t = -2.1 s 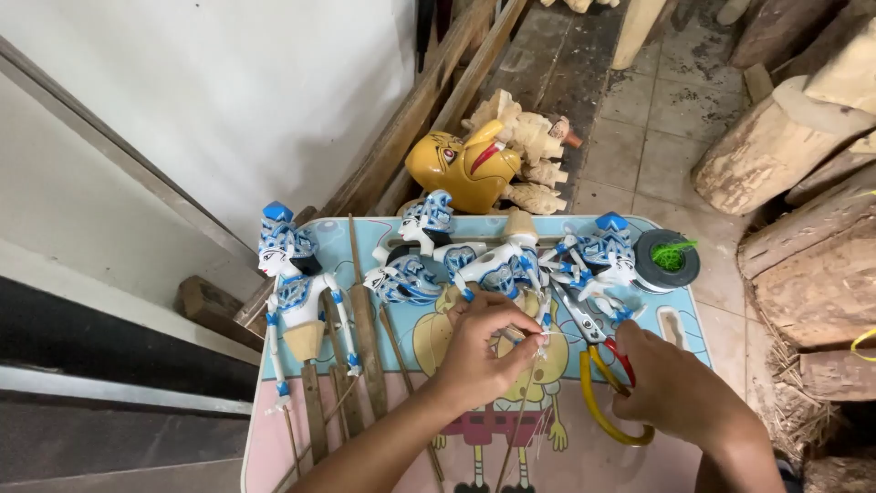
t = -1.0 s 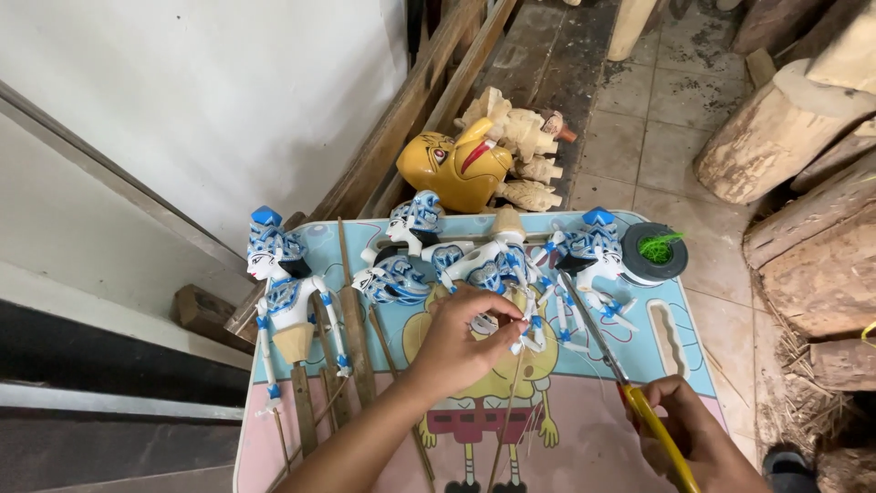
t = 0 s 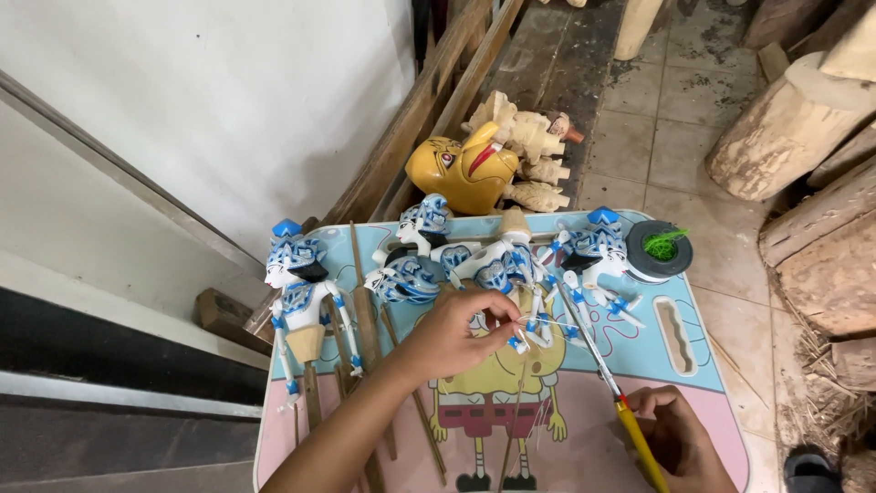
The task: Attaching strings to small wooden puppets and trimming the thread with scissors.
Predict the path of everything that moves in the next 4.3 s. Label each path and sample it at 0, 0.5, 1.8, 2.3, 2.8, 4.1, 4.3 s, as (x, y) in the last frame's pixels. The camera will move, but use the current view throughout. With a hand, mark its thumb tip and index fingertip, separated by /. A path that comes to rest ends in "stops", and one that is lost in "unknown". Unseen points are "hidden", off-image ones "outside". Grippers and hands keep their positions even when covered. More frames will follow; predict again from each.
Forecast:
scissors with red and yellow handles: (617, 396) (641, 399) (630, 367) (623, 369) (615, 365) (599, 363) (599, 364)
left hand: (519, 329)/(521, 323) (512, 315)/(512, 315) (510, 314)/(516, 313) (516, 319)/(519, 313) (521, 327)/(526, 319) stops
right hand: (626, 450)/(639, 417) (639, 446)/(664, 409) (643, 454)/(660, 378) (635, 455)/(660, 371) (629, 452)/(651, 350) (591, 435)/(634, 359) (601, 421)/(636, 367)

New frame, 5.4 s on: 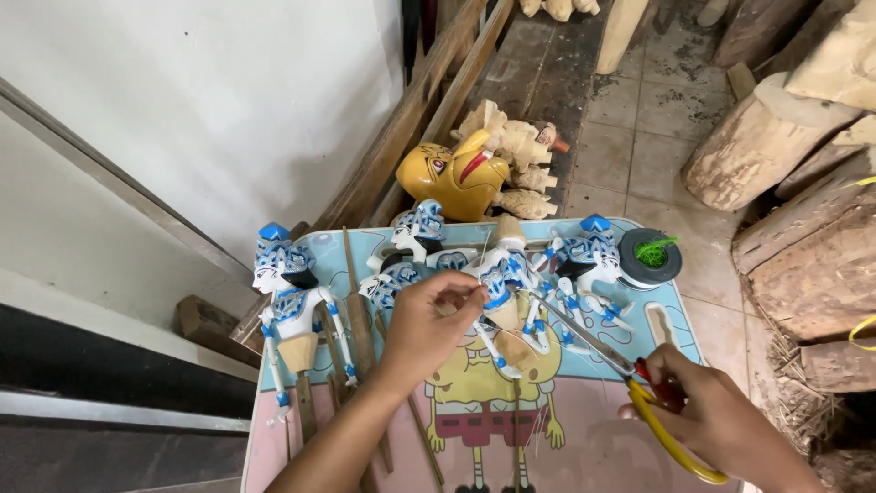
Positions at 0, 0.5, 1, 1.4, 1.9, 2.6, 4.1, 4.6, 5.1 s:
scissors with red and yellow handles: (635, 375) (674, 397) (640, 398) (633, 398) (663, 406) (655, 401) (635, 428) stops
left hand: (485, 297)/(487, 292) (438, 282)/(454, 270) (462, 321)/(469, 336) (478, 324)/(472, 326) (481, 309)/(462, 262) (468, 292)/(470, 265) (458, 277)/(466, 242) (456, 282)/(465, 250) (445, 286)/(451, 255)
right hand: (623, 416)/(661, 395) (670, 422)/(707, 423) (631, 426)/(666, 417) (629, 425)/(659, 418) (653, 436)/(691, 427) (645, 431)/(683, 428) (597, 360)/(602, 329) (525, 309)/(528, 287) (531, 321)/(530, 294)

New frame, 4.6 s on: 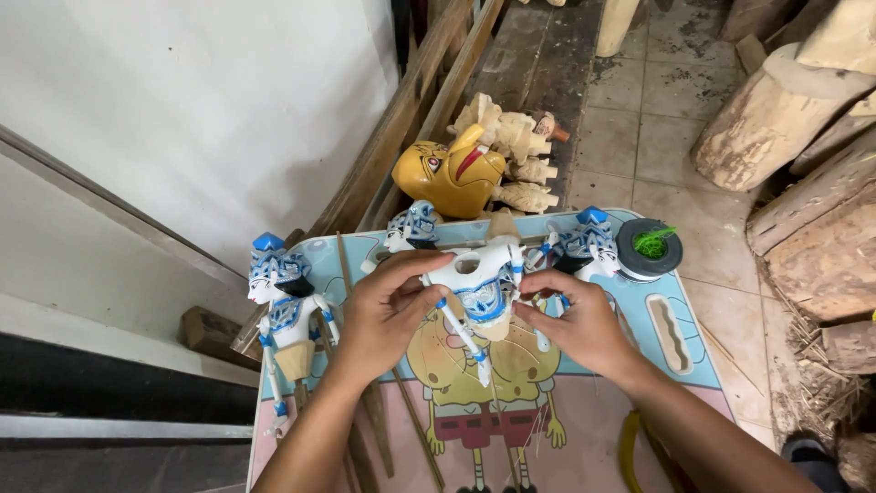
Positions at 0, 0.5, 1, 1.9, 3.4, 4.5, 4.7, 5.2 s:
headless blue and white puppet torso with strung arms: (480, 293) (470, 294) (469, 294) (470, 295) (475, 301) (472, 305) stops
left hand: (441, 287)/(448, 254) (432, 291)/(436, 259) (433, 293)/(435, 261) (434, 293)/(436, 261) (439, 299)/(444, 267) (436, 302)/(443, 271) (438, 303)/(444, 273) (442, 308)/(449, 278)
right hand: (518, 309)/(520, 287) (525, 321)/(523, 293) (534, 314)/(529, 296) (553, 296)/(543, 291) (554, 307)/(558, 303) (539, 320)/(545, 308) (538, 318)/(537, 309) (538, 311)/(533, 309)

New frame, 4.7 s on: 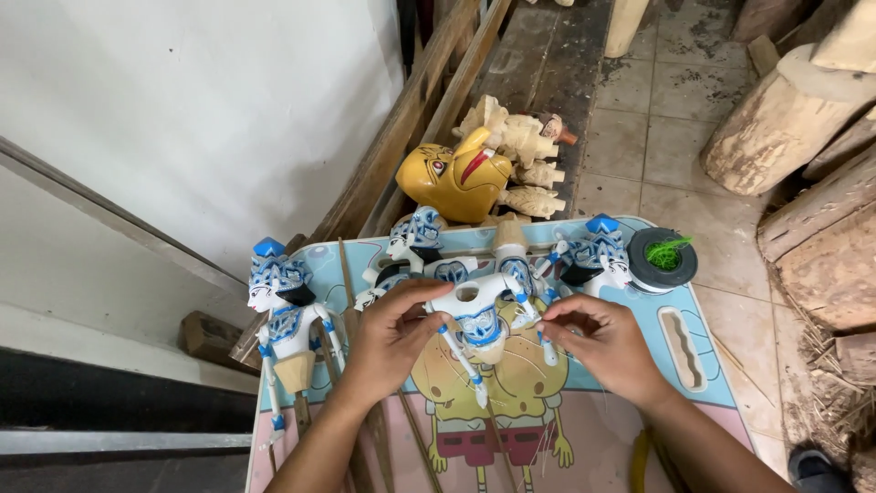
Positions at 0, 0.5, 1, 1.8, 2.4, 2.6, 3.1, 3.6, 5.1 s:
headless blue and white puppet torso with strung arms: (478, 319) (478, 322) (478, 322) (476, 319) (477, 323) (477, 326) (471, 348) (478, 358) (489, 369)
left hand: (441, 315)/(448, 283) (446, 321)/(453, 289) (445, 320)/(452, 290) (443, 320)/(447, 287) (446, 323)/(452, 297) (449, 327)/(454, 302) (446, 345)/(455, 309) (454, 355)/(453, 338) (539, 355)/(534, 348)
right hand: (545, 331)/(544, 321) (545, 322)/(540, 320) (539, 334)/(533, 314) (550, 327)/(544, 327) (547, 331)/(543, 330) (549, 333)/(544, 329) (542, 346)/(542, 347) (541, 349)/(543, 350) (534, 347)/(531, 344)

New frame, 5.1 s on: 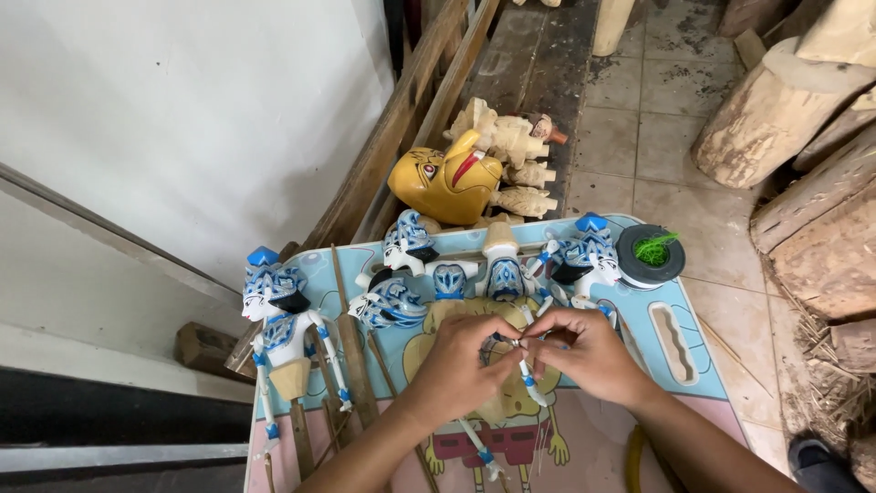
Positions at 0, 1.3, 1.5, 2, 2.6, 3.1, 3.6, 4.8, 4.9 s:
left hand: (528, 355)/(522, 348) (509, 343)/(513, 343) (510, 341)/(513, 344) (510, 337)/(513, 332) (510, 336)/(514, 331) (510, 343)/(514, 331) (515, 349)/(524, 336) (520, 334)/(525, 329) (524, 344)/(525, 331)

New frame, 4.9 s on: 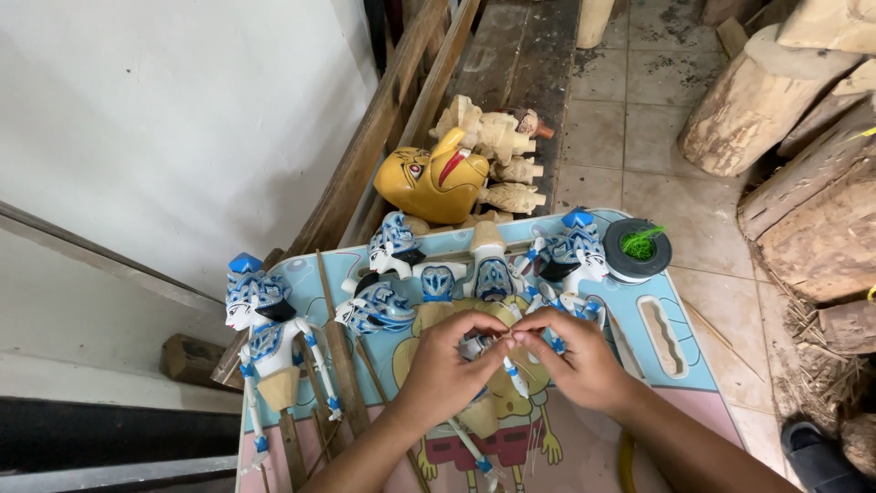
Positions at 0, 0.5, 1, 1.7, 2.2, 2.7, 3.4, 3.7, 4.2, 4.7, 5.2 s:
headless blue and white puppet torso with strung arms: (475, 370) (478, 370) (476, 372) (465, 383) (463, 383) (461, 367) (467, 367) (468, 369) (471, 371) (462, 360) (461, 362)
left hand: (512, 346)/(512, 333) (523, 358)/(519, 340) (513, 348)/(513, 331) (447, 364)/(446, 347) (485, 420)/(445, 355) (477, 403)/(445, 338) (481, 412)/(448, 328) (482, 413)/(454, 331) (485, 417)/(463, 337) (477, 403)/(451, 326) (476, 403)/(451, 325)
right hand: (519, 339)/(515, 330) (520, 340)/(519, 348) (523, 339)/(528, 354) (525, 348)/(544, 365) (536, 319)/(533, 325) (528, 327)/(524, 329) (522, 333)/(516, 328) (509, 353)/(494, 322) (505, 351)/(491, 325) (525, 327)/(509, 312) (519, 379)/(500, 351)

